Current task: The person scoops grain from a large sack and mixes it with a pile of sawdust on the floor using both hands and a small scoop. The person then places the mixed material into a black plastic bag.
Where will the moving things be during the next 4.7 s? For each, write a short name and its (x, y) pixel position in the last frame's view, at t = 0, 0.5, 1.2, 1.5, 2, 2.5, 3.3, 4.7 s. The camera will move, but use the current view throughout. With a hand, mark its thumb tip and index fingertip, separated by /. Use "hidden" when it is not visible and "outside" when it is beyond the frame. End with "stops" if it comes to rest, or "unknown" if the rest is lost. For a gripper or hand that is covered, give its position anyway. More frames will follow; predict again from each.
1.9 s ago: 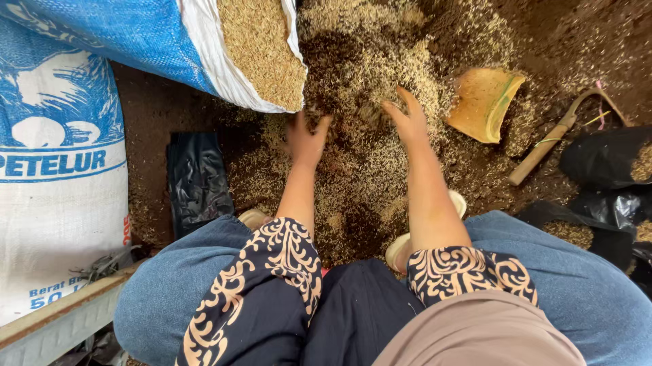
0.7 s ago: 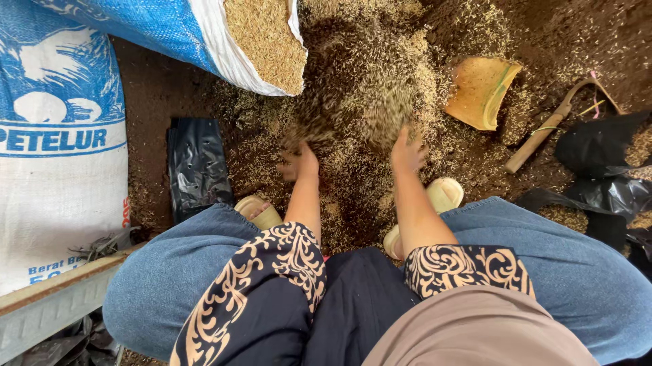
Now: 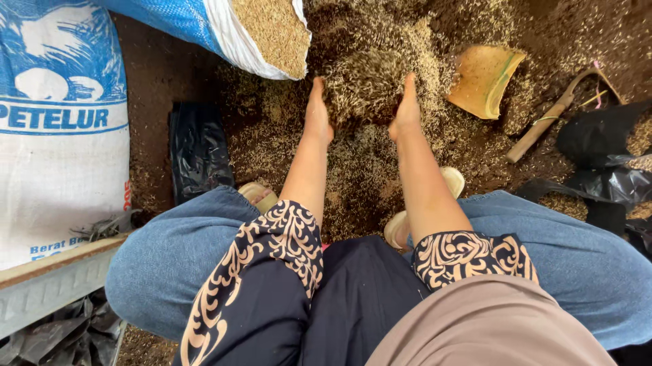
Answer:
pile of rice husks and dark soil mix: (364, 89) (360, 109) (363, 64) (364, 67) (365, 35) (363, 55) (363, 55) (367, 72)
left hand: (319, 82)/(316, 89) (333, 171)/(337, 179) (313, 86)/(296, 84) (300, 84)/(286, 81) (352, 65)/(337, 54) (260, 77)/(275, 58) (267, 70)/(284, 56) (307, 83)/(298, 83)
right hand: (409, 73)/(409, 83) (355, 166)/(354, 169) (417, 54)/(427, 57) (416, 61)/(429, 72) (386, 41)/(411, 35) (245, 40)/(239, 19) (270, 53)/(255, 29) (421, 65)/(424, 79)

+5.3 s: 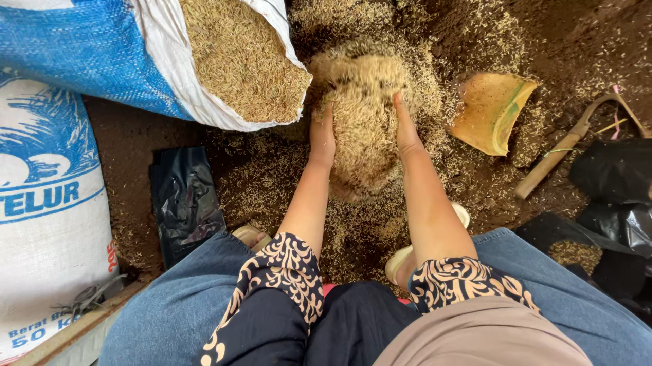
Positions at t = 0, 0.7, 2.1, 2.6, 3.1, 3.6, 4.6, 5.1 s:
pile of rice husks and dark soil mix: (362, 117) (358, 129) (358, 135) (359, 125) (356, 136) (360, 132) (363, 100) (357, 111)
left hand: (329, 100)/(314, 108) (307, 155)/(286, 159) (323, 163)/(305, 174) (331, 118)/(315, 118) (321, 204)/(320, 212) (341, 142)/(333, 140) (298, 119)/(287, 113) (308, 119)/(303, 118)
right hand: (398, 92)/(396, 94) (408, 145)/(420, 153) (377, 167)/(393, 172) (383, 113)/(393, 113) (371, 200)/(371, 206) (369, 138)/(376, 129) (413, 85)/(423, 100) (395, 101)/(395, 109)

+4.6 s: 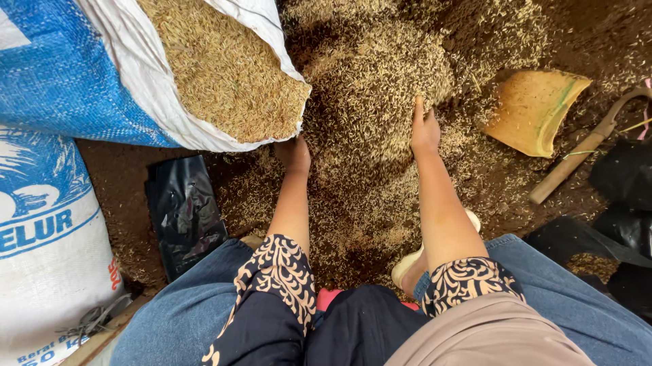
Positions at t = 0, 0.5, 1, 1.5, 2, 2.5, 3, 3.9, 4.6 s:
pile of rice husks and dark soil mix: (367, 112) (360, 122) (367, 116) (361, 108) (370, 100) (379, 107) (369, 91) (377, 80) (344, 124)
left hand: (297, 127)/(285, 120) (307, 126)/(303, 124) (328, 115)/(331, 107) (304, 116)/(289, 110) (331, 111)/(330, 113) (325, 96)/(338, 93) (315, 101)/(306, 94) (340, 85)/(341, 77) (318, 115)/(308, 115)
right hand: (421, 92)/(432, 105) (401, 107)/(401, 113) (402, 93)/(412, 77) (417, 73)/(434, 83) (407, 76)/(405, 78) (423, 54)/(410, 64) (425, 53)/(434, 66) (423, 37)/(411, 52) (381, 79)/(388, 82)

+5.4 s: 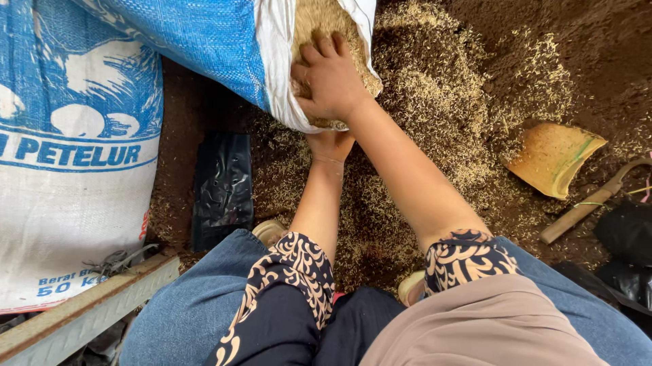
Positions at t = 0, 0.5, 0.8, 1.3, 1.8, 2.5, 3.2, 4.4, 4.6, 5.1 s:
pile of rice husks and dark soil mix: (418, 127) (418, 127) (418, 127) (418, 127) (458, 118) (469, 96) (456, 122) (472, 59) (478, 52) (484, 47)
left hand: (304, 104)/(323, 82) (310, 100)/(328, 83) (308, 103)/(328, 85) (336, 107)/(356, 93) (383, 125)/(369, 107) (383, 100)/(366, 101) (362, 127)/(343, 124) (377, 71)/(351, 72) (390, 76)/(376, 85) (376, 69)/(345, 66)
right hand: (299, 96)/(299, 70) (372, 123)/(380, 114) (311, 98)/(303, 66) (371, 121)/(371, 108) (417, 127)/(410, 107) (456, 89)/(448, 93) (461, 131)/(469, 141) (470, 67)/(473, 88) (471, 68)/(461, 83) (482, 44)/(480, 48)

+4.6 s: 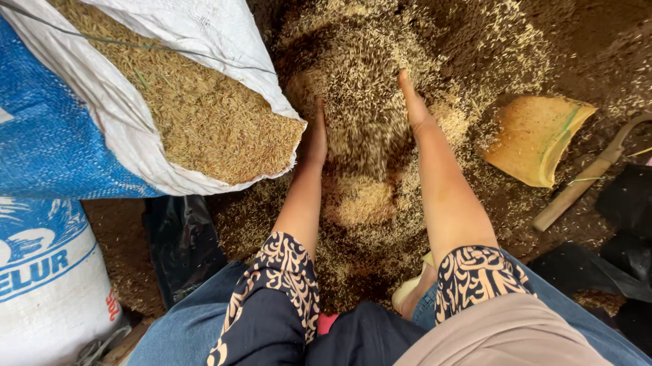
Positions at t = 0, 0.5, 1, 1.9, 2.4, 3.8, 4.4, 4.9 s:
pile of rice husks and dark soil mix: (365, 117) (366, 124) (361, 101) (372, 197) (373, 217) (360, 190) (365, 176) (368, 140)
left hand: (318, 106)/(313, 110) (302, 101)/(274, 99) (324, 81)/(319, 84) (338, 172)/(330, 158) (331, 182)/(308, 189) (316, 161)/(302, 158) (286, 141)/(264, 137) (318, 128)/(315, 123)
right hand: (404, 74)/(405, 82) (405, 48)/(409, 45) (385, 44)/(389, 56) (408, 154)/(406, 139) (416, 175)/(424, 179) (403, 152)/(399, 157) (433, 110)/(453, 108) (418, 103)/(415, 102)

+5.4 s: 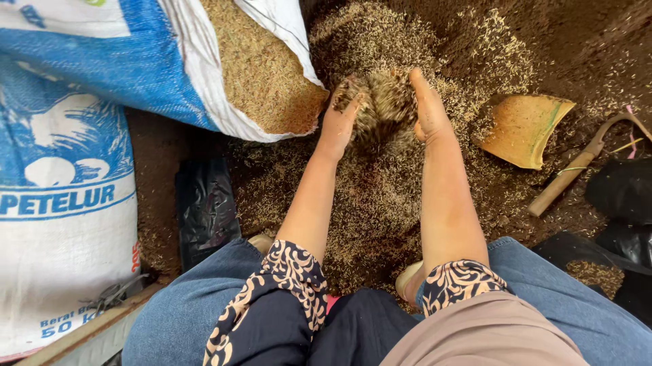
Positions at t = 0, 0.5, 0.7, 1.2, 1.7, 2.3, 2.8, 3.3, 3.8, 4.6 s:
pile of rice husks and dark soil mix: (382, 107) (383, 131) (383, 131) (383, 131) (383, 131) (381, 130) (383, 112) (394, 123) (382, 147) (374, 164)
left hand: (359, 96)/(350, 92) (329, 126)/(336, 124) (316, 127)/(311, 115) (319, 131)/(327, 119) (326, 136)/(332, 124) (336, 142)/(320, 133) (340, 119)/(332, 120) (375, 115)/(359, 108) (343, 149)/(325, 149) (315, 173)/(293, 180)
right hand: (416, 70)/(418, 84) (304, 101)/(287, 87) (257, 114)/(248, 81) (342, 118)/(337, 110) (333, 126)/(333, 114) (424, 122)/(424, 110) (416, 103)/(425, 108) (417, 101)/(438, 96) (428, 144)/(431, 153) (423, 163)/(434, 166)

